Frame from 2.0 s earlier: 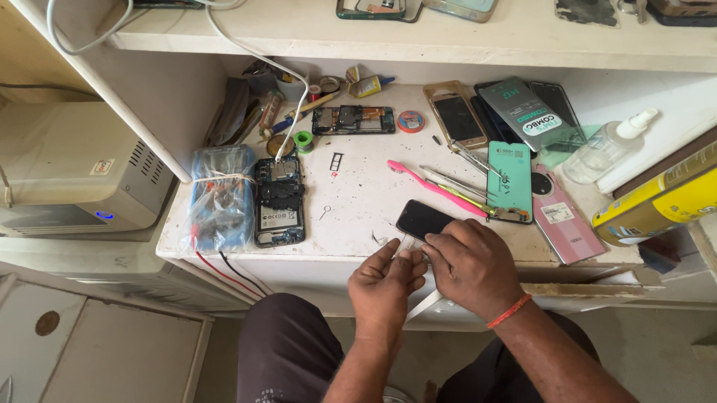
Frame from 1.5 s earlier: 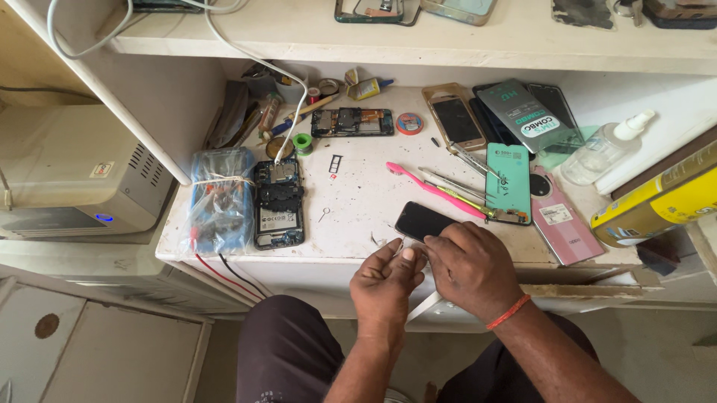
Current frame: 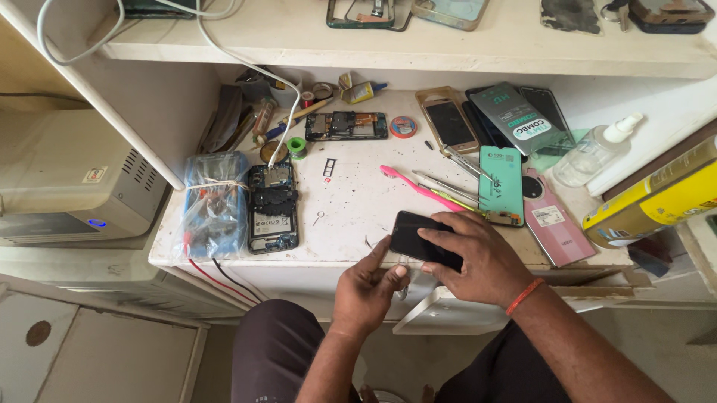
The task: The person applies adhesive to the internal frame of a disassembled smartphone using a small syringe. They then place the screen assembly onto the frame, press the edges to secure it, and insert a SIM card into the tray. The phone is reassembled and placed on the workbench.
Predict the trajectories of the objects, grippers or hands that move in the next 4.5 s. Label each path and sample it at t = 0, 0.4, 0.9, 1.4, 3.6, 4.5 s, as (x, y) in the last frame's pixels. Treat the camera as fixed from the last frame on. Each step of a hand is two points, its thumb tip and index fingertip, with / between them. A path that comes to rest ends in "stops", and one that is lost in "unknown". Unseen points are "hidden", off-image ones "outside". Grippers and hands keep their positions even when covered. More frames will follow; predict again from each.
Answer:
left hand: (407, 267)/(388, 237) (410, 262)/(389, 242) (406, 261)/(390, 248) (389, 267)/(386, 264) unknown

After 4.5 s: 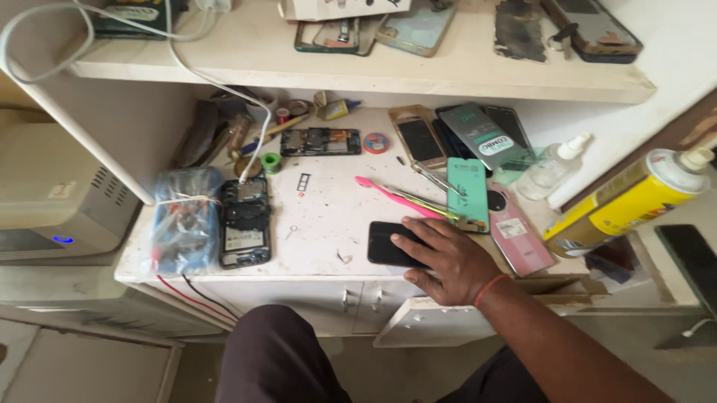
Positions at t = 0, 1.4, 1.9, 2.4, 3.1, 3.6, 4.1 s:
black smartphone: (408, 245) (409, 248) (397, 231) (396, 224) (394, 220) (395, 240) (393, 246)
left hand: (221, 303)/(198, 293) (372, 244)/(353, 208) (355, 214)/(354, 223) (353, 223)/(361, 233) (350, 226)/(356, 232) (352, 219)/(359, 226) (349, 219)/(356, 212)
right hand: (408, 275)/(397, 239) (408, 276)/(396, 239) (391, 258)/(392, 216) (413, 232)/(434, 201) (428, 219)/(427, 214) (425, 239)/(423, 223) (407, 241)/(412, 226)

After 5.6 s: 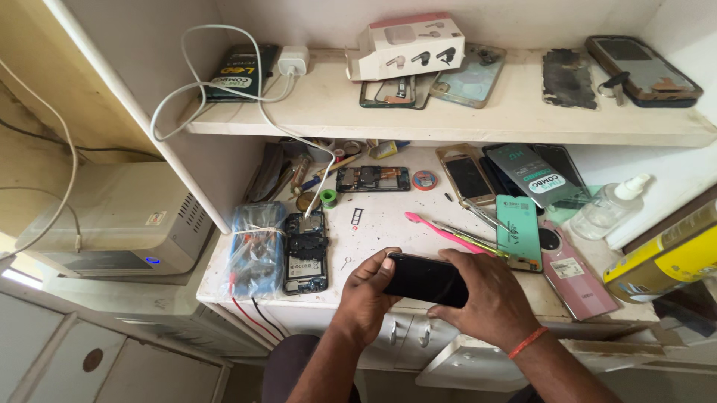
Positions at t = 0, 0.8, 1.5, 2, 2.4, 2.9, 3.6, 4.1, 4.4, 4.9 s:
black smartphone: (431, 280) (428, 280) (426, 278) (425, 278) (425, 277) (426, 278) (427, 278) (446, 288) (458, 257) (451, 258)
left hand: (390, 261)/(400, 252) (390, 260)/(400, 251) (391, 260)/(400, 251) (392, 259)/(400, 249) (392, 259)/(402, 249) (392, 257)/(402, 248) (393, 258)/(402, 250) (412, 236)/(422, 231) (446, 280)/(413, 224) (469, 330)/(444, 248)
right hand: (432, 318)/(442, 252) (432, 317)/(434, 254) (430, 316)/(427, 249) (431, 317)/(421, 249) (431, 316)/(413, 248) (432, 313)/(418, 247) (428, 315)/(432, 256) (454, 264)/(425, 283) (473, 245)/(440, 248) (475, 250)/(446, 240)

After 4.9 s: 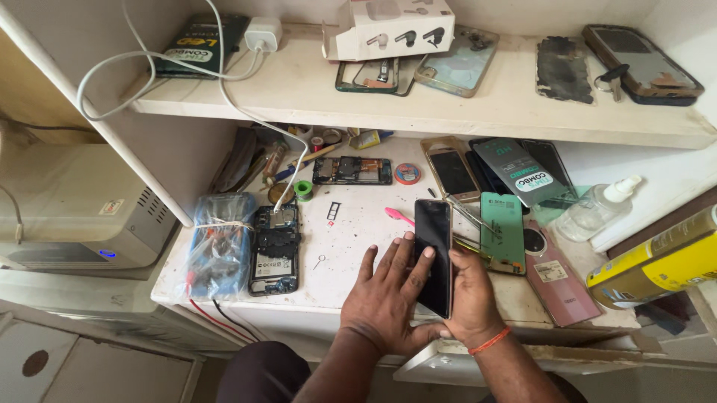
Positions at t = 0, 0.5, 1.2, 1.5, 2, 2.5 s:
black smartphone: (432, 257) (444, 263) (448, 264) (445, 265) stops
left hand: (448, 333)/(425, 247) (446, 326)/(438, 255) (449, 329)/(442, 256) (449, 330)/(437, 254) (435, 318)/(420, 253) (441, 326)/(422, 254)
right hand: (458, 250)/(428, 239) (477, 251)/(442, 239) (480, 246)/(450, 237) (476, 245)/(442, 234) (470, 258)/(449, 243) (472, 256)/(446, 242)

